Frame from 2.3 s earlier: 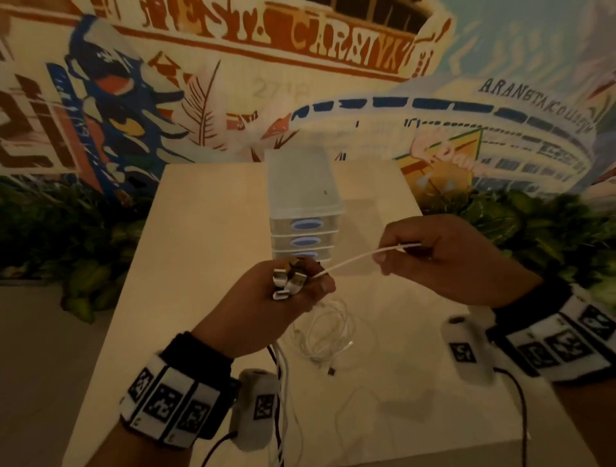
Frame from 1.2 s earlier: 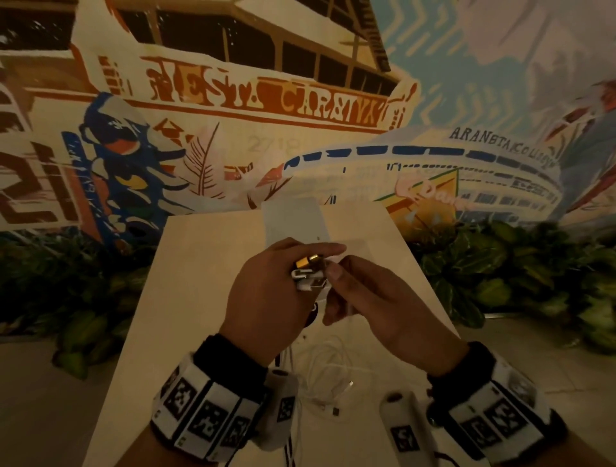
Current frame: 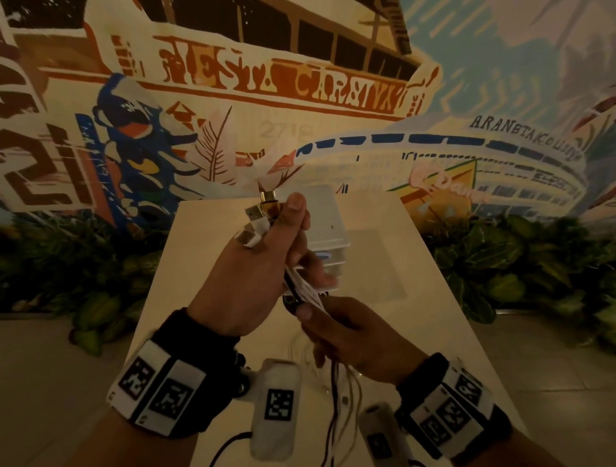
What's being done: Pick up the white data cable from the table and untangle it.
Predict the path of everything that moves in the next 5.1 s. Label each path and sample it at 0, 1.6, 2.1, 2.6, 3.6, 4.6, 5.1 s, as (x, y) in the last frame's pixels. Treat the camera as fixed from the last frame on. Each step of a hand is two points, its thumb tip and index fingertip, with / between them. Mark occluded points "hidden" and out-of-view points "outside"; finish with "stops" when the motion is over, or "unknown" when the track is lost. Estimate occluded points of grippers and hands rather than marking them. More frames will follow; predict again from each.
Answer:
bundle of black and white USB cables: (294, 280) (358, 332) hidden hidden (293, 309) (278, 373) (263, 388)
left hand: (300, 199)/(307, 235) (368, 342)/(354, 320) unknown
right hand: (295, 308)/(308, 341) (423, 395)/(449, 415) unknown

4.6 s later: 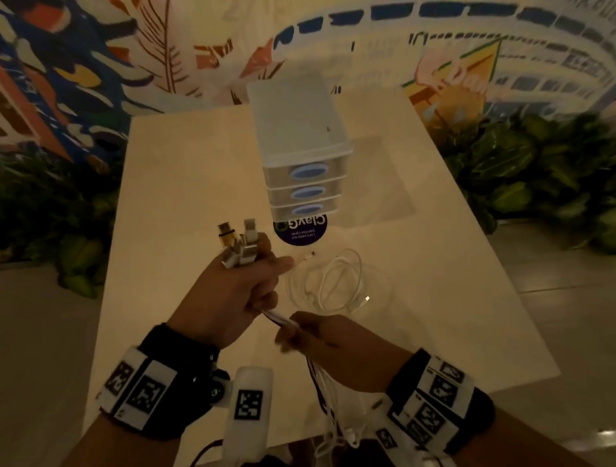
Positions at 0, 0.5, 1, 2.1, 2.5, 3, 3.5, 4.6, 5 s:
bundle of black and white USB cables: (273, 317) (256, 334) (258, 328) (296, 287) (304, 289) (270, 286) (269, 292) (290, 277) (299, 284)
left hand: (293, 268)/(248, 260) (263, 256)/(240, 277) (284, 260)/(251, 277) (318, 281)/(314, 297) (327, 293)/(319, 302) (288, 250)/(293, 270) (282, 252)/(286, 259) (303, 284)/(299, 263) (307, 290)/(315, 276)
right hand: (285, 328)/(282, 345) (381, 293)/(379, 294) (360, 303)/(370, 293) (340, 315)/(337, 306) (345, 314)/(332, 274) (362, 314)/(354, 305) (357, 270)/(367, 290) (363, 229)/(359, 248) (373, 234)/(363, 252)

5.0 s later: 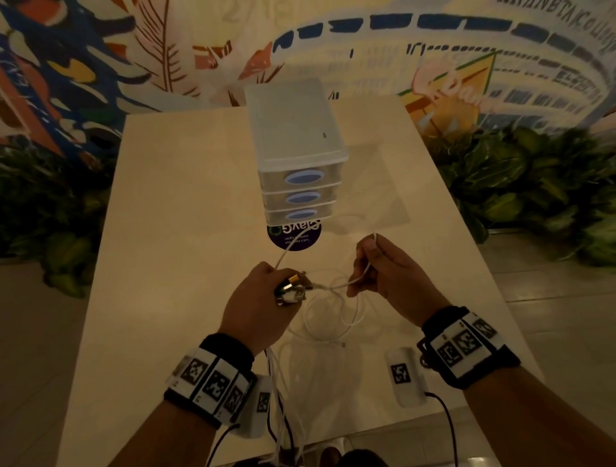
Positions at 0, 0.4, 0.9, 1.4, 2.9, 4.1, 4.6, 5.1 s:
bundle of black and white USB cables: (291, 290) (304, 292) (291, 289) (281, 280) (273, 256) (266, 274) (243, 284) (237, 261)
long white data cable: (330, 288) (337, 285) (326, 296) (322, 304) (305, 284) (324, 277) (330, 269) (302, 308)
left hand: (299, 295)/(308, 282) (324, 294)/(315, 291) (314, 296)/(309, 287) (306, 279)/(301, 280) (304, 250)/(311, 249) (275, 287)/(284, 280) (277, 301)/(252, 288) (261, 259)/(263, 269)
right hand: (367, 241)/(357, 259) (373, 238)/(354, 256) (368, 251)/(368, 278) (350, 272)/(348, 273) (310, 291)/(307, 288) (386, 230)/(372, 219) (448, 167)/(419, 193) (332, 238)/(319, 254)

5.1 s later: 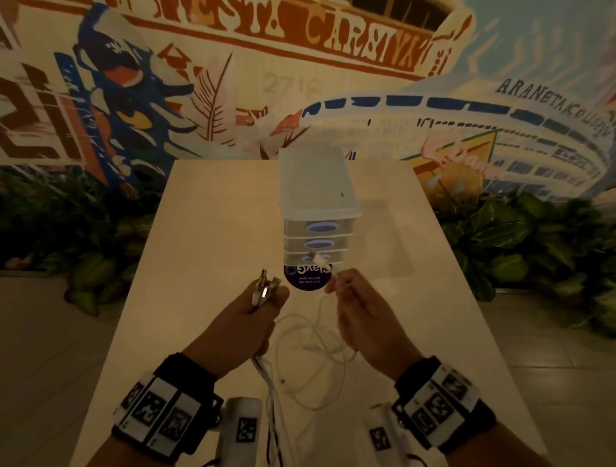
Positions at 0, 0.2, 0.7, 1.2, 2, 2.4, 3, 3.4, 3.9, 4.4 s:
bundle of black and white USB cables: (263, 295) (266, 288) (231, 321) (283, 295) (243, 330) (294, 281) (300, 272) (250, 253) (248, 307) (249, 300)
long white data cable: (313, 342) (296, 368) (305, 325) (331, 324) (370, 308) (349, 264) (333, 297) (298, 260) (288, 251) (277, 239)
short white data cable: hidden hidden hidden hidden (359, 380) (345, 369) (328, 359) (333, 347) (352, 297) (364, 293)
left hand: (283, 294)/(282, 303) (291, 278)/(295, 291) (239, 241)/(249, 259) (329, 299)/(315, 303) (268, 266)/(277, 274) (320, 282)/(320, 280) (321, 267)/(325, 267) (276, 239)/(279, 256) (258, 234)/(255, 250) (251, 224)/(251, 236)
right hand: (343, 283)/(332, 295) (291, 311)/(286, 324) (325, 336)/(337, 347) (331, 274)/(333, 288) (390, 225)/(376, 240) (369, 195)/(349, 211) (323, 264)/(336, 202) (343, 316)/(333, 325) (385, 238)/(376, 232) (385, 280)/(382, 278)

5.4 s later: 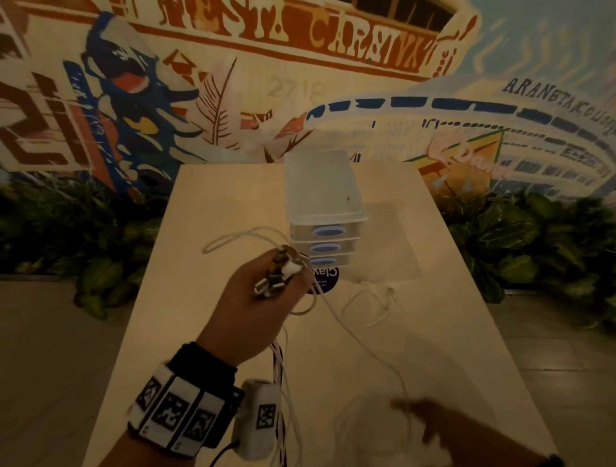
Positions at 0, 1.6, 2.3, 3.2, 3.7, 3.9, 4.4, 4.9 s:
bundle of black and white USB cables: (275, 279) hidden (268, 304) (320, 301) (308, 263) (316, 315) (323, 324) (329, 332)
long white data cable: (325, 303) hidden (338, 328) (338, 378) (355, 410) (347, 377) hidden hidden

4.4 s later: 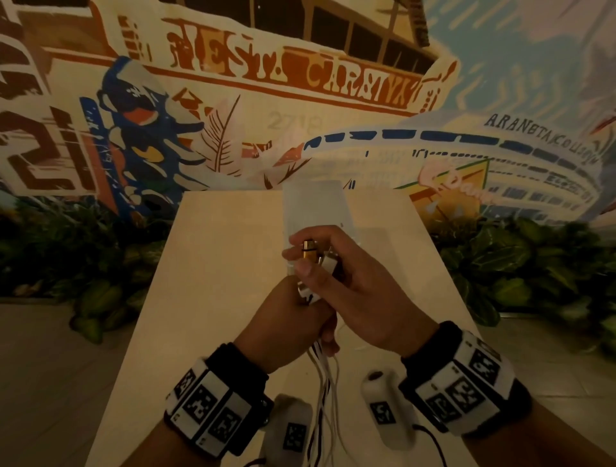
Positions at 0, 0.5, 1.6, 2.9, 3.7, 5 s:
bundle of black and white USB cables: (316, 342) (321, 350) (310, 344) (329, 330) (285, 271) (299, 269)
short white data cable: (366, 324) (366, 324) (366, 324) (427, 311) (317, 284) hidden
left hand: (335, 298)/(345, 307) (353, 300)/(357, 302) (332, 278)/(326, 304) (358, 255)/(324, 287) (267, 175)/(278, 201) (309, 161)/(301, 179)
right hand: (305, 262)/(294, 244) (309, 262)/(304, 273) (383, 252)/(375, 257) (419, 239)/(412, 246) (344, 324)/(352, 357) (319, 327)/(352, 352)

